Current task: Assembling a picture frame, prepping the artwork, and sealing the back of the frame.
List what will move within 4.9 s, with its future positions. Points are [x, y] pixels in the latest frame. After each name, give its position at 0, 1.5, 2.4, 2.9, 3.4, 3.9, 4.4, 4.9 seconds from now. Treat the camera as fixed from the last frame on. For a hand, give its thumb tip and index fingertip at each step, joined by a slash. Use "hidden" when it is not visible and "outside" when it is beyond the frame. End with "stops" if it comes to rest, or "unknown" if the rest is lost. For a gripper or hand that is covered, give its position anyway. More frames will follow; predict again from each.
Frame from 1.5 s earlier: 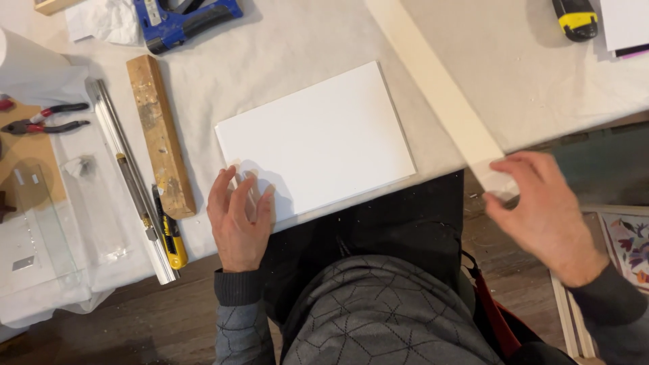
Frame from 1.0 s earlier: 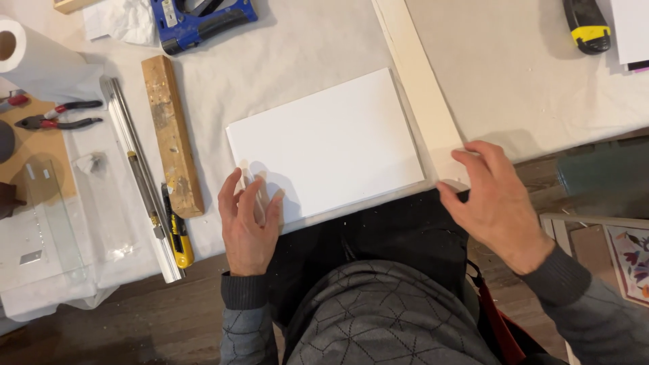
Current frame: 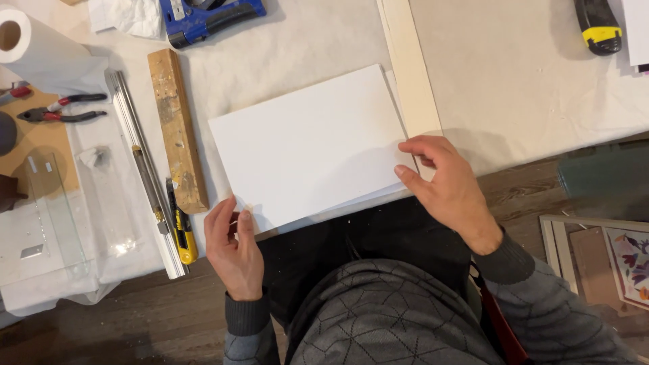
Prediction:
white rectangular sheet: [313, 148] [343, 134] [343, 137] [341, 140] [340, 142] [337, 140] [331, 141] [331, 141]
yellow and black utility knife: [597, 21] [597, 21] [597, 21] [597, 21] [597, 21] [597, 21] [597, 21] [615, 14]
left hand: [247, 211]/[235, 197] [299, 213]/[277, 184] [298, 214]/[275, 184] [297, 218]/[276, 189] [297, 217]/[277, 189] [295, 218]/[276, 189] [292, 218]/[271, 188] [401, 164]/[381, 106]
right hand: [400, 169]/[402, 147] [425, 189]/[453, 139] [428, 190]/[442, 154] [428, 191]/[441, 157] [428, 190]/[441, 157] [430, 189]/[442, 156] [433, 187]/[445, 151] [564, 34]/[602, 22]

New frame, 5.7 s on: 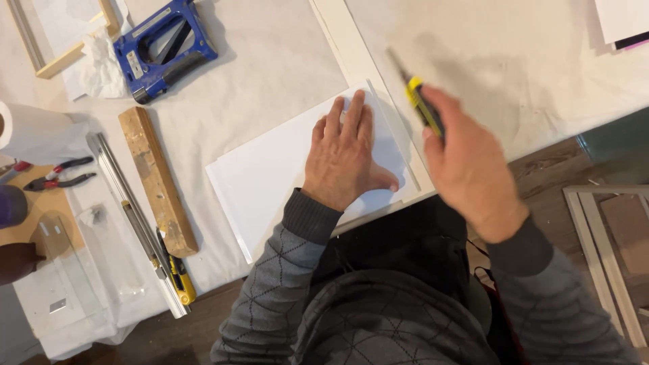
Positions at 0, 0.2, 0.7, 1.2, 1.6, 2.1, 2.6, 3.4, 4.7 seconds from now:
yellow and black utility knife: [425, 108] [405, 122] [401, 125] [405, 126] [408, 132] [416, 151] [427, 167] [447, 210] [465, 250]
left hand: [394, 190]/[365, 106] [394, 189]/[365, 104] [395, 190]/[365, 104] [397, 193]/[365, 104] [399, 191]/[365, 103] [399, 193]/[364, 104] [402, 193]/[366, 105] stops
right hand: [426, 127]/[435, 84] [409, 143]/[407, 104] [404, 146]/[400, 107] [409, 148]/[405, 107] [415, 154]/[409, 112] [422, 173]/[417, 131] [434, 190]/[429, 149] [453, 237]/[449, 191] [472, 286]/[466, 232]

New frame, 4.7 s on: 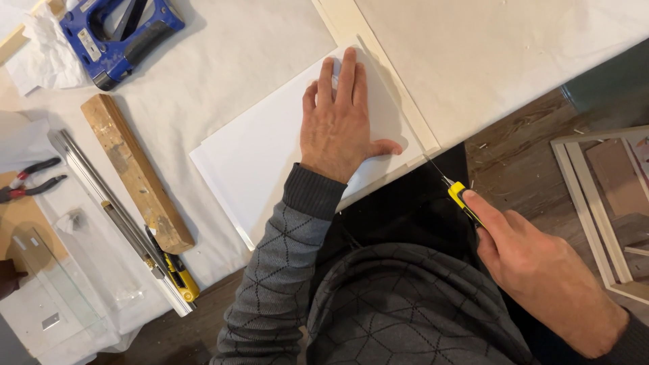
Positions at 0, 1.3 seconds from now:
yellow and black utility knife: [469, 208] [438, 109]
right hand: [480, 243]/[469, 189] [441, 130]/[438, 90]

